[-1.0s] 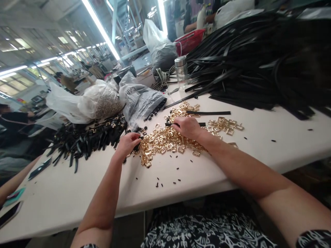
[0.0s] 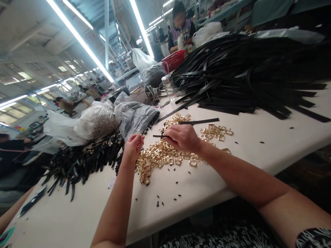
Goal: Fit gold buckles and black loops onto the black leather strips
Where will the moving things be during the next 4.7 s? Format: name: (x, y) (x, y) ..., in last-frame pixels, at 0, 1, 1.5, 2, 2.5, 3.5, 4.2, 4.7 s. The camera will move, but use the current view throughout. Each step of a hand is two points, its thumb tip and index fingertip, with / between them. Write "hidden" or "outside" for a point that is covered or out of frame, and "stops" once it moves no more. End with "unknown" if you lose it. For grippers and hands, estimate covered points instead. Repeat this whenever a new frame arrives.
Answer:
short black leather strip: (167, 137) (165, 143) (166, 141) (163, 144) (162, 145) (160, 145) (158, 146) (159, 150)
gold buckle: (142, 138) (153, 141) (152, 142) (157, 144) (150, 144) (156, 145) (159, 145) (160, 150)
left hand: (141, 134)/(139, 135) (150, 142)/(149, 143) (149, 142)/(150, 144) (154, 145)/(153, 147) (148, 144)/(147, 146) (153, 145)/(151, 144) (155, 147)/(156, 143) (158, 151)/(156, 149)
right hand: (164, 137)/(167, 137) (161, 142)/(165, 144) (160, 142)/(163, 144) (159, 145)/(163, 147) unknown

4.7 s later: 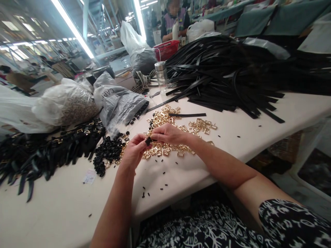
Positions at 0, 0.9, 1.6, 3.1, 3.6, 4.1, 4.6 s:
short black leather strip: (149, 141) (147, 130) (149, 109) (139, 120) (140, 125) (141, 126) (143, 130)
gold buckle: (151, 141) (146, 134) (153, 124) (149, 130) (148, 134) (150, 134) (147, 135)
left hand: (149, 141)/(146, 140) (146, 136)/(145, 135) (146, 135)/(146, 133) (142, 133)/(140, 131) (141, 135)/(141, 132) (148, 139)/(147, 134) (145, 136)/(143, 133)
right hand: (151, 137)/(160, 142) (149, 140)/(150, 136) (152, 125)/(150, 128) (149, 133)/(152, 136) (148, 136)/(151, 139) (150, 136)/(154, 138) (149, 136)/(159, 139)

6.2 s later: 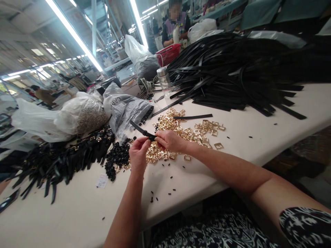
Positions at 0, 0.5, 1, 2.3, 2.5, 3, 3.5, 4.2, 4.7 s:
short black leather strip: (144, 132) (144, 130) (142, 130) (139, 136) (140, 138) (140, 145) (142, 138) (141, 139) (113, 139)
left hand: (150, 141)/(147, 139) (150, 142)/(147, 138) (149, 141)/(147, 139) (137, 137)/(140, 138) (146, 140)/(144, 139) (152, 143)/(150, 140) (150, 140)/(152, 138) (151, 141)/(151, 139) (113, 135)/(114, 140)
right hand: (155, 139)/(157, 144) (154, 138)/(155, 142) (154, 139)/(154, 143) (154, 142)/(154, 144) (155, 142)/(155, 144) (155, 144)/(149, 140) (153, 145)/(148, 136) (152, 145)/(157, 143) (157, 134)/(155, 134)

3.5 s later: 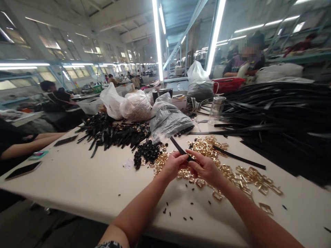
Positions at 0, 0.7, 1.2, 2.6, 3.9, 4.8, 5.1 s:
short black leather strip: (181, 149) (181, 150) (156, 137) hidden hidden hidden hidden
short black leather strip: (239, 158) (239, 158) (239, 158) (229, 154) (201, 158) stops
left hand: (189, 156)/(190, 154) (191, 157)/(189, 155) (158, 134)/(156, 138) (191, 159)/(190, 149) (188, 154)/(185, 147) (182, 150)/(184, 155) (187, 152)/(186, 155)
right hand: (190, 162)/(186, 151) (190, 161)/(192, 162) (200, 154)/(195, 153) (223, 156)/(225, 155) (194, 159)/(195, 159) (197, 156)/(199, 157) (194, 158)/(192, 153)

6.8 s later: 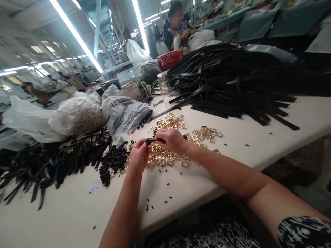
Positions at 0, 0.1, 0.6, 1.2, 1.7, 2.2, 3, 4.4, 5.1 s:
short black leather strip: (159, 140) (160, 140) (160, 145) (160, 145) (165, 138) (165, 137) (168, 133) (158, 138) (158, 143)
left hand: (149, 142)/(146, 141) (150, 143)/(147, 141) (152, 146)/(151, 144) (153, 146)/(152, 148) (128, 144)/(127, 144) (130, 147)/(129, 148) (155, 159)/(157, 155) (145, 143)/(147, 145) (149, 146)/(151, 145)
right hand: (156, 140)/(158, 142) (156, 141)/(158, 142) (155, 145)/(157, 145) (156, 148)/(156, 146) (161, 140)/(161, 139) (161, 139)/(162, 138) (163, 134)/(164, 132) (151, 145)/(152, 142) (154, 147)/(153, 146)

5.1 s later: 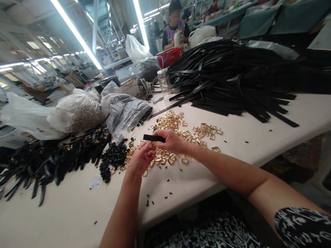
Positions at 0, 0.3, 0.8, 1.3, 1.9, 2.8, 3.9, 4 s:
short black leather strip: (158, 139) (159, 132) (156, 132) (152, 141) (153, 144) (156, 142) (146, 141) (146, 141)
gold buckle: (149, 144) (146, 140) (142, 139) (144, 140) (148, 142) (147, 143) (149, 141) (150, 142)
left hand: (149, 142)/(150, 142) (148, 142)/(145, 139) (143, 142)/(140, 138) (141, 139)/(141, 138) (146, 141)/(144, 138) (146, 143)/(144, 143) stops
right hand: (154, 144)/(153, 143) (153, 136)/(152, 136) (157, 133)/(155, 138) (151, 145)/(152, 149) (152, 148)/(155, 151) (153, 146)/(157, 149) (153, 144)/(153, 147) (152, 144)/(152, 147)

